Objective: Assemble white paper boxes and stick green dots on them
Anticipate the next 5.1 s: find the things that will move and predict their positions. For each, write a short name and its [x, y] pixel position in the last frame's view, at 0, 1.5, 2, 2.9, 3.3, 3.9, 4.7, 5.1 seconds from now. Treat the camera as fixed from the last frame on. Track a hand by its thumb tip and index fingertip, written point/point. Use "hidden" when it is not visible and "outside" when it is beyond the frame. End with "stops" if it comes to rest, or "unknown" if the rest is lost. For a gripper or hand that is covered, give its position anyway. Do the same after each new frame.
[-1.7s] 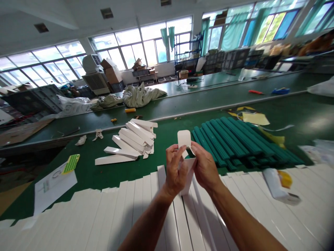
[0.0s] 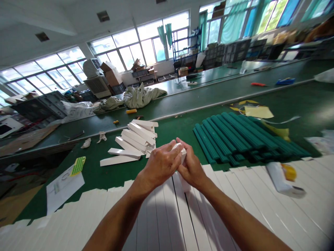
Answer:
long white paper box: [182, 169] [188, 166] [194, 171] [188, 169] [182, 169] [183, 170] [184, 169] [185, 177]
left hand: [182, 154]/[187, 146] [178, 157]/[188, 146] [185, 162]/[195, 151] [183, 159]/[190, 149] [182, 155]/[187, 146] [186, 158]/[179, 138] [184, 166]/[186, 151] [180, 150]/[175, 139]
right hand: [175, 161]/[179, 140] [252, 161]/[254, 151] [297, 179]/[294, 183] [289, 191]/[302, 200] [255, 178]/[261, 182] [189, 153]/[192, 161] [185, 160]/[195, 167] [180, 175]/[186, 172]

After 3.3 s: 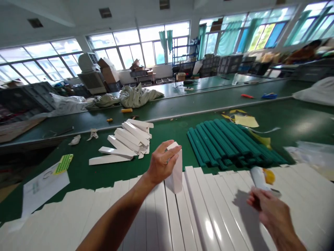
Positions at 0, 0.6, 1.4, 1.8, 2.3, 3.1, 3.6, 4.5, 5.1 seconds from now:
long white paper box: [175, 169] [177, 169] [177, 169] [176, 177] [178, 192] hidden hidden hidden hidden
long white paper box: [115, 153] [115, 153] [115, 153] [115, 153] [118, 152] [176, 161] [175, 164] [193, 165] [198, 167]
left hand: [176, 155]/[181, 147] [179, 158]/[175, 138] [178, 166]/[180, 151] [174, 150]/[170, 140] [136, 157]/[136, 150] [167, 133]/[172, 128] [179, 146]/[167, 136] [204, 159]/[178, 135] [211, 167]/[183, 139]
right hand: [240, 179]/[245, 183] [183, 153]/[185, 161] [178, 161]/[187, 168] [172, 176]/[178, 172] [164, 197]/[171, 191] [169, 166]/[168, 164] [197, 150]/[199, 150] unknown

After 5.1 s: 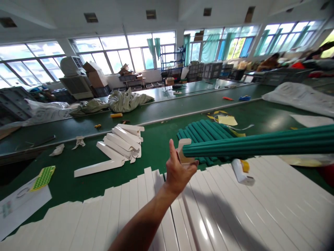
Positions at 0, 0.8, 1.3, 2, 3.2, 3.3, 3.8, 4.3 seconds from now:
long white paper box: [185, 164] [194, 168] [183, 165] [177, 165] [174, 167] stops
left hand: [196, 162]/[170, 139] [207, 169]/[180, 146] [194, 163]/[175, 148] [175, 153]/[174, 144] [172, 155]/[178, 145] [172, 155]/[179, 145] [174, 155]/[180, 148] [170, 153]/[176, 143]

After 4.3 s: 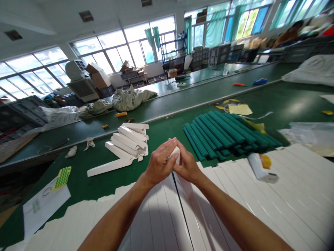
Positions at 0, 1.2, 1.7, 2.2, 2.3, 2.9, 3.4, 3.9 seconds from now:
long white paper box: [182, 171] [189, 174] [191, 173] [187, 175] [185, 176] [186, 175] stops
left hand: [176, 154]/[181, 142] [179, 160]/[184, 148] [182, 160]/[187, 148] [187, 160]/[190, 151] [187, 160]/[190, 152] [189, 161]/[182, 147] [191, 165]/[192, 152] [192, 172]/[192, 155]
right hand: [169, 161]/[172, 138] [273, 164]/[271, 167] [269, 176]/[271, 180] [265, 183]/[272, 184] [261, 183]/[268, 184] [194, 155]/[198, 166] [191, 158]/[200, 168] [189, 163]/[199, 172]

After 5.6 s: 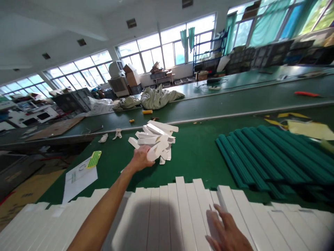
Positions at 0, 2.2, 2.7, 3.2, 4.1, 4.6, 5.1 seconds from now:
long white paper box: [145, 158] outside outside hidden outside hidden outside
left hand: [152, 162]/[151, 152] outside/[289, 214] outside/[310, 222] outside/[319, 224] [291, 223]/[290, 211] outside/[292, 201] unknown

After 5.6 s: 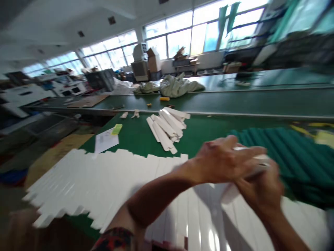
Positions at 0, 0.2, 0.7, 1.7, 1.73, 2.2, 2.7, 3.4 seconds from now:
long white paper box: [241, 178] [244, 179] [254, 178] [287, 197] [286, 197] [282, 195] [261, 182] [270, 179]
left hand: [263, 166]/[266, 152] [256, 169]/[265, 157] [259, 172]/[282, 153] [267, 178]/[302, 166] [267, 178]/[301, 166] [266, 178]/[303, 167] [259, 170]/[282, 155] [269, 174]/[283, 151]
right hand: [223, 163]/[239, 148] [229, 169]/[248, 154] [234, 169]/[246, 153] outside outside outside outside [291, 165]/[287, 167]

